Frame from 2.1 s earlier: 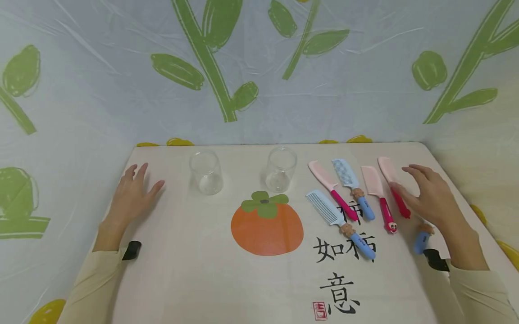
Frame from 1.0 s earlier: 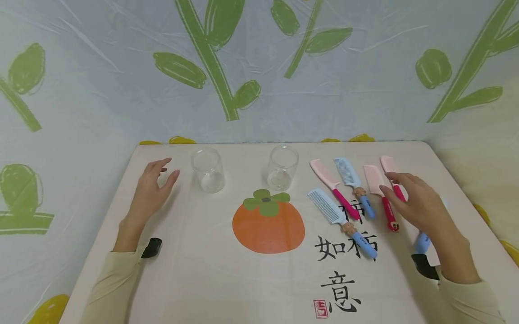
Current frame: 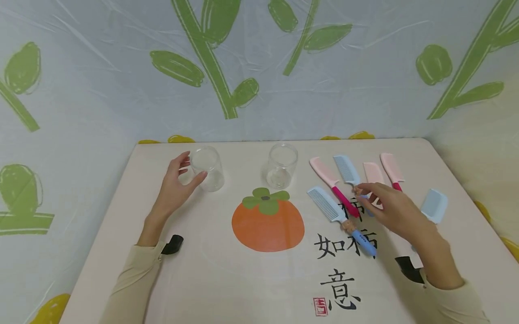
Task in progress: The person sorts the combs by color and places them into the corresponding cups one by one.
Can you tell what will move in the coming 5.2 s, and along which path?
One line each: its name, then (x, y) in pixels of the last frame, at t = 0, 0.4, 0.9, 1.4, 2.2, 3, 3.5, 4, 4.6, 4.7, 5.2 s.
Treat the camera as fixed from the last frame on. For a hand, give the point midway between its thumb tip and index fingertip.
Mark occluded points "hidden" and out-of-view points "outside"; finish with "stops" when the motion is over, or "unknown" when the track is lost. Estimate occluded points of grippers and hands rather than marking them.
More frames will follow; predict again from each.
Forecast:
light blue comb with bear handle: (342, 221) (342, 221) (342, 221) (339, 217) (336, 220) (331, 214) (320, 200) (305, 188) (287, 178) (284, 177) (267, 163)
left hand: (205, 164) (211, 164) (214, 167) (215, 172) stops
right hand: (366, 198) (356, 209) (348, 215) (346, 217) (344, 218) (339, 214) (328, 200) (316, 189) (297, 177) (295, 176) (278, 162)

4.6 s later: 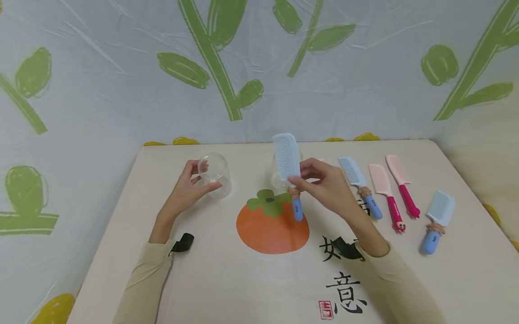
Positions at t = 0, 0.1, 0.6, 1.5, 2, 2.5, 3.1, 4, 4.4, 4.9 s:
light blue comb with bear handle: (291, 178) (288, 177) (271, 163) (247, 142) (237, 129) (224, 134) (210, 149) (204, 163) stops
right hand: (302, 178) (299, 176) (282, 162) (257, 142) (248, 129) (235, 133) (220, 148) (214, 165) (219, 166) (221, 161)

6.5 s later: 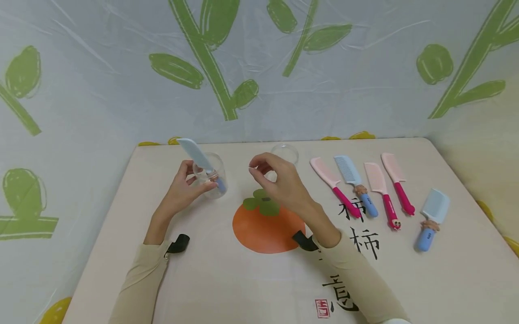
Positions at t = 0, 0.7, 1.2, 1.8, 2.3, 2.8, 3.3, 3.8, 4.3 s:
right hand: (259, 170) (290, 171) (312, 173) (333, 168) (351, 167) (361, 166) (365, 170) (366, 177) (365, 178)

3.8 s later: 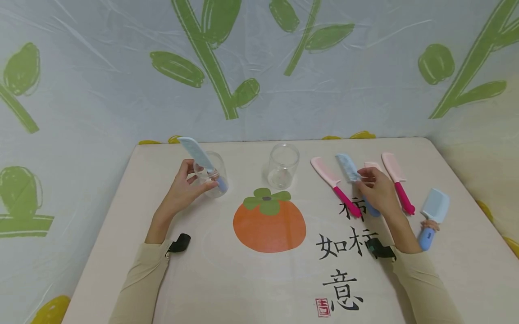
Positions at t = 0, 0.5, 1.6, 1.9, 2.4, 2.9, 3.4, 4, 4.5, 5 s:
light blue comb with bear handle: (357, 184) (356, 184) (356, 179) (357, 175) (357, 165) (346, 164) (331, 166) (307, 170) (287, 170) (267, 165)
right hand: (367, 176) (366, 178) (366, 168) (369, 166) (371, 156) (361, 155) (345, 157) (321, 164) (302, 165) (281, 160)

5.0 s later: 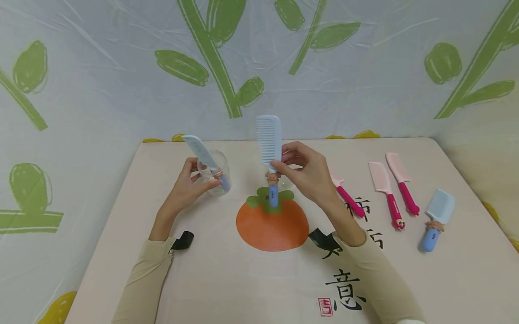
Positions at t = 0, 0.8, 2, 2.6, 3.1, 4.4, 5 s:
light blue comb with bear handle: (272, 164) (251, 150) (226, 131) (217, 135) (209, 148) (210, 159) (211, 160)
right hand: (285, 160) (265, 146) (240, 129) (231, 133) (219, 145) (219, 154) (227, 157)

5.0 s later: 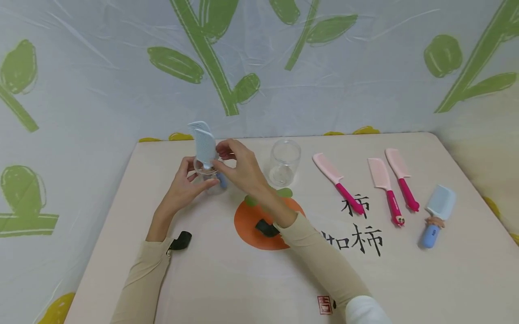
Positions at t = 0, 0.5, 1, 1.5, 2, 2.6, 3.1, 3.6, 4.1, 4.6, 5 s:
right hand: (223, 155) (235, 160) (252, 164) (271, 165) (293, 161) (322, 163) (337, 167) (355, 172) (379, 176) (401, 183) (424, 189)

